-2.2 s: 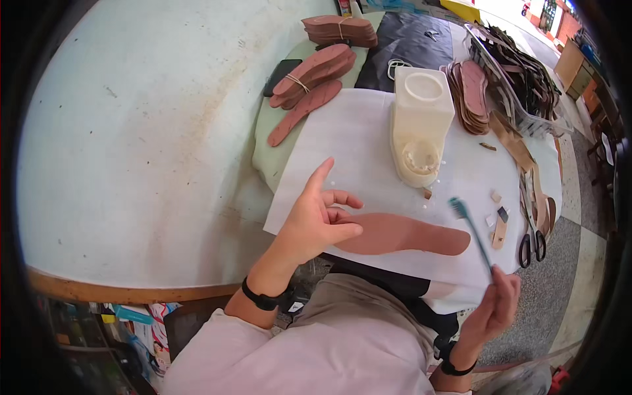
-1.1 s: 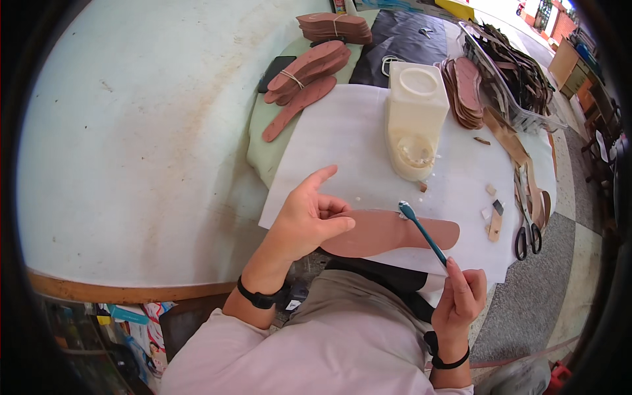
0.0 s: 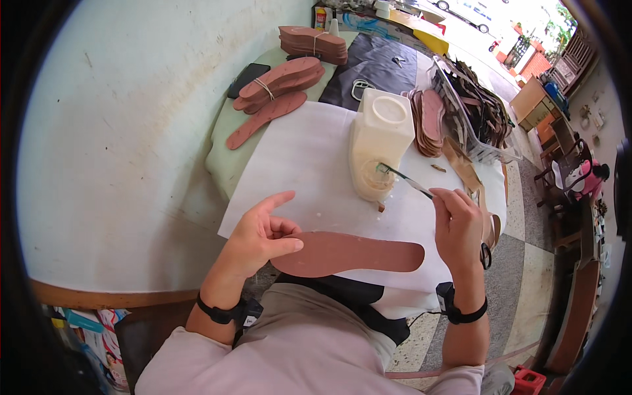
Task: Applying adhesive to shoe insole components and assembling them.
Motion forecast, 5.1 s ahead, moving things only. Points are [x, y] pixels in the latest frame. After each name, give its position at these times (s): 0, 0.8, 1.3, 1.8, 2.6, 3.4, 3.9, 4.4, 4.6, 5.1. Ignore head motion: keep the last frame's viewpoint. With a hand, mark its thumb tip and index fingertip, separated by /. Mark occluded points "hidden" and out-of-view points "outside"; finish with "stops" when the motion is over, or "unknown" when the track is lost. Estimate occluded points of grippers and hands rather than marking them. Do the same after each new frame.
reddish-brown insole: [346, 253] [350, 247] [355, 245] [366, 234] [372, 234] [368, 236] [370, 236] [367, 236] [367, 235] [368, 226]
teal and white toothbrush: [415, 185] [422, 195] [424, 195] [429, 230] [390, 252] [449, 250] [402, 259] [450, 251] [451, 254] [452, 261]
left hand: [300, 244]/[291, 198] [304, 240]/[297, 194] [309, 238]/[302, 191] [326, 231]/[309, 185] [331, 230]/[313, 186] [320, 232]/[309, 191] [323, 233]/[310, 192] [319, 232]/[309, 193] [317, 230]/[308, 192] [316, 226]/[307, 190]
right hand: [438, 198]/[436, 195] [447, 206]/[444, 205] [449, 207]/[445, 205] [454, 261]/[451, 250] [410, 284]/[410, 267] [456, 283]/[462, 267] [418, 290]/[419, 273] [456, 285]/[462, 269] [458, 287]/[463, 271] [455, 295]/[462, 279]

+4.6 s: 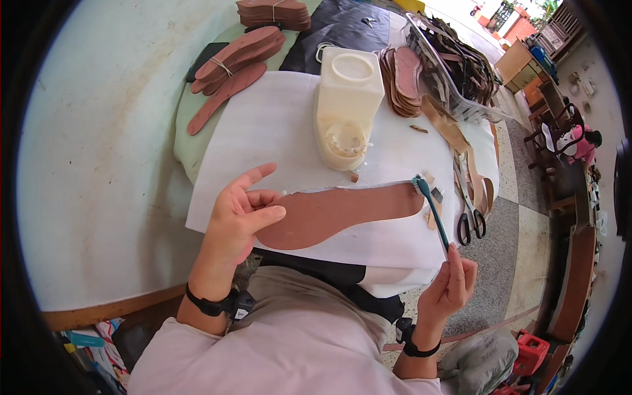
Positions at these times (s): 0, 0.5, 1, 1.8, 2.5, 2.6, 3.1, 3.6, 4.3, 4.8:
reddish-brown insole: [340, 210] [339, 200] [348, 197] [358, 190] [355, 195] [349, 197] [231, 168] [258, 139] [340, 201] [330, 230]
teal and white toothbrush: [439, 225] [441, 232] [438, 239] [380, 266] [444, 238] [451, 236] [448, 235] [438, 238] [439, 233] [390, 233]
left hand: [281, 211]/[271, 169] [279, 206]/[270, 167] [286, 203]/[279, 169] [298, 198]/[291, 165] [292, 209]/[288, 172] [288, 207]/[282, 170] [207, 153]/[195, 67] [272, 140]/[191, 66] [318, 229]/[311, 146] [309, 249]/[316, 177]
right hand: [449, 262]/[454, 244] [447, 270]/[453, 253] [439, 278]/[445, 262] [397, 290]/[396, 277] [448, 274]/[454, 259] [453, 272]/[461, 258] [449, 277]/[456, 260] [443, 275]/[448, 259] [457, 275]/[462, 257] [415, 260]/[414, 243]

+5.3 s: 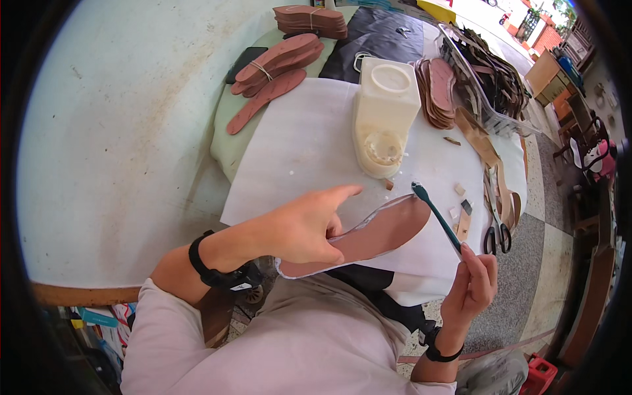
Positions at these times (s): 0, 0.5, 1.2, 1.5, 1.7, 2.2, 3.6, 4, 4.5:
reddish-brown insole: [359, 242] [355, 245] [351, 237] [348, 228] [348, 228] [345, 228] [295, 189] [311, 164] [324, 173]
teal and white toothbrush: [447, 229] [428, 238] [444, 230] [447, 233] [451, 234] [443, 230] [469, 201] [421, 165] [423, 173]
left hand: [337, 257]/[355, 189] [332, 262]/[351, 196] [326, 263]/[339, 201] [329, 254]/[336, 195] [330, 254]/[336, 197] [328, 258]/[334, 200] [280, 236]/[283, 170] [307, 216]/[291, 143] [336, 212]/[326, 167]
right hand: [462, 264]/[466, 245] [450, 267]/[450, 250] [461, 263]/[462, 247] [463, 266]/[464, 252] [466, 269]/[467, 254] [458, 262]/[461, 248] [490, 239]/[491, 227] [442, 185]/[443, 180] [514, 157]/[515, 156]

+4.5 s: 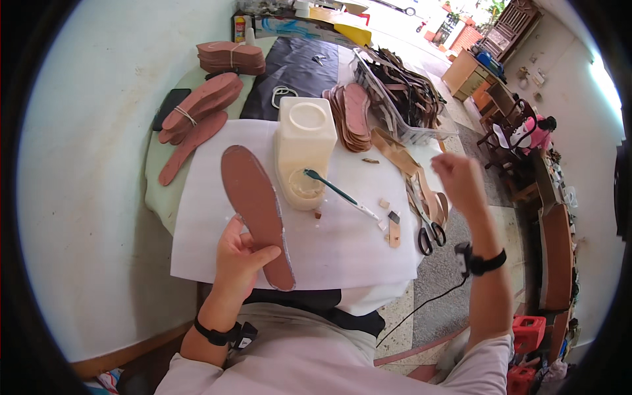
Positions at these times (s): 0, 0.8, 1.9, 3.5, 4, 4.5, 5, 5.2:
reddish-brown insole: [259, 214] [261, 221] [262, 223] [315, 235] [316, 237] [315, 238] stops
tan edging strip: hidden [441, 122] [457, 115] [386, 216] [383, 219] [378, 227] [377, 235] [378, 238]
left hand: [277, 248]/[260, 208] [279, 258]/[261, 215] [279, 258]/[259, 214] [314, 271]/[286, 219] [319, 272]/[290, 220] [316, 272]/[287, 222] stops
right hand: [435, 165]/[436, 163] [442, 119]/[447, 123] [474, 116]/[470, 113] [370, 166]/[351, 162] [360, 173]/[344, 174] [349, 187]/[340, 182] [344, 197]/[337, 188] [343, 199]/[337, 189]

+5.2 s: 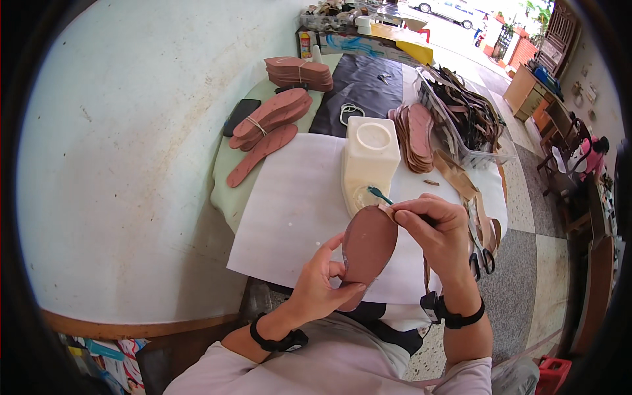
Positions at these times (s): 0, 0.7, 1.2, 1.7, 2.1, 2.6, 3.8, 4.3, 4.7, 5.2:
reddish-brown insole: [366, 255] [371, 257] [371, 262] [353, 274] [351, 273] [349, 273] [341, 273] [334, 276] [333, 281] [332, 281]
tan edging strip: [426, 257] [429, 264] [427, 235] [400, 248] [394, 252] [374, 250] [390, 256] [373, 256] [369, 256] [353, 260]
left hand: [362, 285]/[343, 236] [364, 289]/[346, 239] [359, 297]/[350, 241] [368, 242]/[371, 227] [352, 244]/[348, 237] [342, 237]/[339, 235] [340, 230]/[332, 232] [340, 238]/[334, 234] [340, 249]/[333, 244] [331, 246]/[322, 243]
right hand: [397, 216]/[393, 207] [403, 220]/[403, 210] [402, 229]/[404, 223] [378, 245]/[379, 234] [369, 248]/[373, 241] [379, 241]/[379, 241] [367, 254]/[368, 249] [356, 256]/[356, 251] [350, 255]/[354, 253] [358, 258]/[358, 258]

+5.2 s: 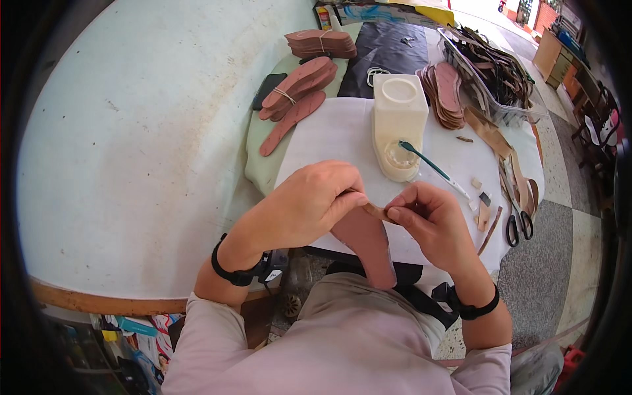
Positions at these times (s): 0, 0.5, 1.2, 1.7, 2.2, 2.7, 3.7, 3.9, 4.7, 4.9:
reddish-brown insole: [364, 237] [373, 237] [378, 234] [382, 235] [382, 243] [377, 249] [385, 246] [388, 247] [398, 247] [398, 254]
tan edging strip: [385, 214] [389, 217] [391, 215] [392, 217] [392, 227] [399, 235] [402, 236] [403, 235] [405, 235] [406, 242]
left hand: [361, 198]/[353, 196] [362, 191]/[354, 193] [366, 186]/[357, 189] [369, 194]/[362, 193] [373, 222]/[374, 219] [370, 222]/[368, 220] [369, 216]/[366, 216] [371, 215]/[369, 215] [395, 234]/[390, 231] [392, 238]/[387, 234]
right hand: [391, 212]/[392, 213] [398, 218]/[399, 218] [401, 221]/[402, 220] [401, 225]/[402, 224] [401, 222]/[402, 221] [410, 232]/[411, 233] [414, 239]/[415, 240] [417, 239]/[417, 239] [416, 236]/[417, 234] [420, 239]/[421, 237]

